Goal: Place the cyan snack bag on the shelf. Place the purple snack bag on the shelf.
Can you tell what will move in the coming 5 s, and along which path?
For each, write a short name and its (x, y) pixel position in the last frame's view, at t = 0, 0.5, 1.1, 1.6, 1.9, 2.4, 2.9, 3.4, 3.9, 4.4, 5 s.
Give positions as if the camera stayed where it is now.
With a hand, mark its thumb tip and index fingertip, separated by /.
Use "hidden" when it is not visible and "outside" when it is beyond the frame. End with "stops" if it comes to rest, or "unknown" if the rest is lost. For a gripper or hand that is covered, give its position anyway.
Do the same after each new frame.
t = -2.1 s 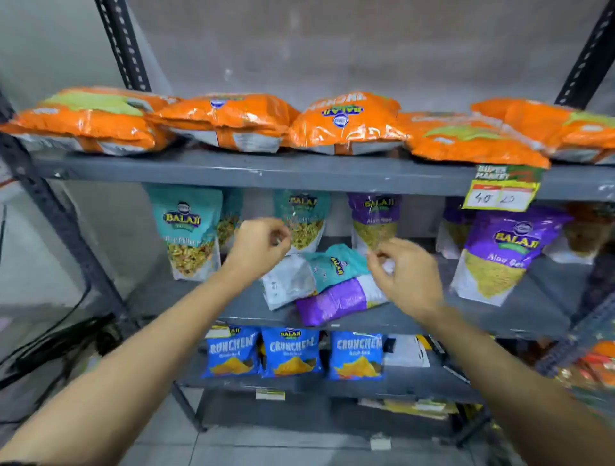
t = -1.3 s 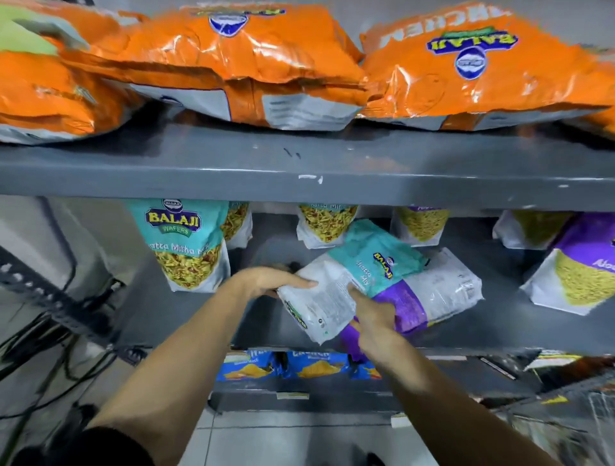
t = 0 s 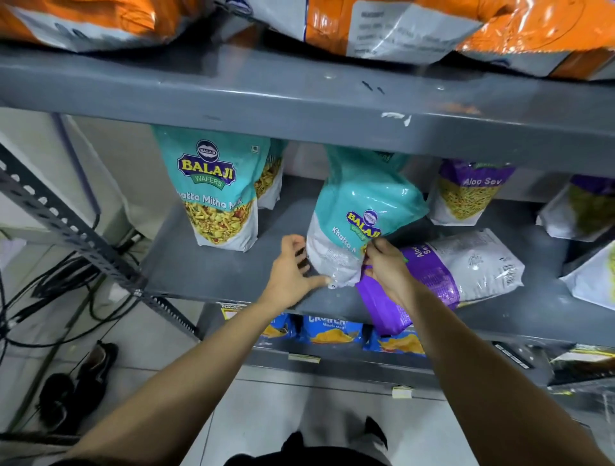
cyan Balaji snack bag: (357, 221) (341, 221) (345, 214) (349, 214) (346, 213) stops
purple Aloo Sev snack bag: (442, 277) (442, 277) (442, 277) (442, 277) (442, 277) (439, 292) (472, 283) (506, 227) (491, 225) (490, 232) (474, 229)
left hand: (332, 280)/(308, 247) (323, 276)/(314, 239) (318, 248)/(320, 219) (331, 237)/(307, 206) (332, 254)/(298, 228) (417, 323)/(399, 341) (428, 315)/(426, 310) (468, 207)/(486, 224) (480, 268)/(465, 264) (484, 299)/(455, 271) (445, 264)/(446, 254)
right hand: (366, 244)/(357, 242) (357, 264)/(366, 236) (354, 254)/(351, 230) (364, 237)/(365, 215) (370, 260)/(373, 229) (448, 288)/(437, 247) (472, 281)/(459, 243) (501, 235)/(506, 227) (519, 286)/(498, 251) (492, 267)/(481, 256) (501, 283)/(510, 241)

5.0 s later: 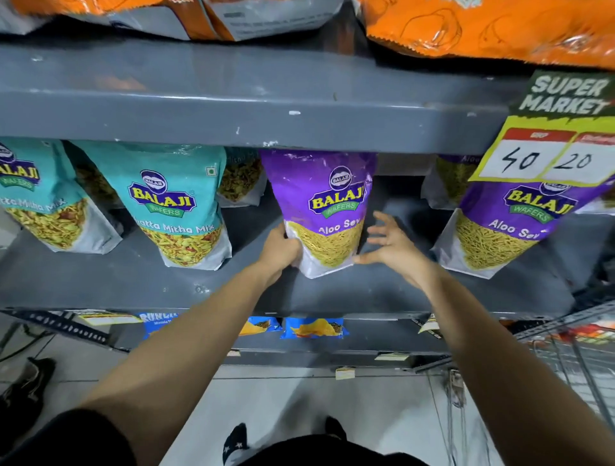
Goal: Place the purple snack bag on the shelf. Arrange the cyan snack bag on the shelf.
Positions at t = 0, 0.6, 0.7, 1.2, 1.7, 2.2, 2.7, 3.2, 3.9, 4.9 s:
purple Aloo Sev snack bag: (324, 209) (331, 211) (329, 211) (339, 220) (345, 227) (334, 224) (334, 224) (334, 224) (341, 225) (374, 230)
purple Aloo Sev snack bag: (509, 226) (509, 226) (509, 226) (509, 226) (509, 226) (509, 226) (498, 215) (509, 243) (498, 266) (498, 266)
left hand: (301, 247)/(307, 237) (301, 175)/(297, 163) (306, 197)/(293, 177) (334, 278)/(310, 239) (336, 289)/(312, 251) (389, 289)/(371, 302) (472, 268)/(449, 253) (471, 291)/(452, 273) (326, 293)/(307, 271) (174, 257)/(163, 234)
right hand: (353, 261)/(373, 217) (371, 179)/(374, 164) (364, 202)/(367, 181) (356, 280)/(360, 250) (357, 289)/(361, 258) (452, 278)/(468, 280) (490, 282)/(508, 256) (505, 303)/(517, 272) (360, 301)/(367, 263) (192, 263)/(220, 224)

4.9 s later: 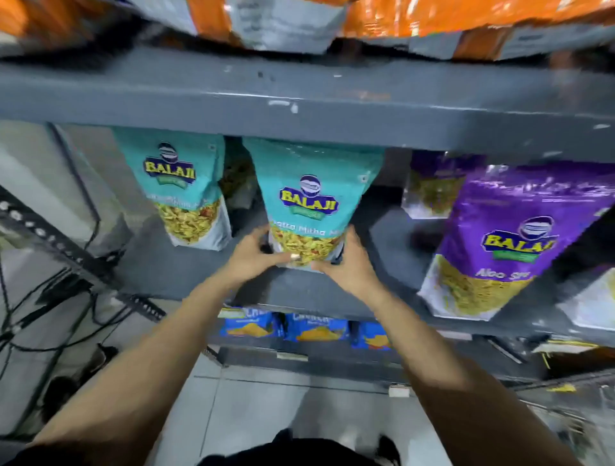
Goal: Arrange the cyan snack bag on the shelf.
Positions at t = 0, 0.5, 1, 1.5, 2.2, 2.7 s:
cyan Balaji snack bag: (309, 205) (334, 231) stops
cyan Balaji snack bag: (179, 187) (179, 187) (179, 187) (179, 187) (167, 215) (158, 218)
left hand: (298, 257)/(280, 235) (307, 289)/(291, 259) (302, 284)/(280, 249) (173, 221)/(149, 213) (158, 256)/(152, 255) (145, 260)/(144, 258)
right hand: (311, 264)/(335, 229) (322, 294)/(348, 253) (332, 287)/(382, 253) (208, 253)/(239, 215) (191, 274)/(208, 258) (183, 284)/(205, 260)

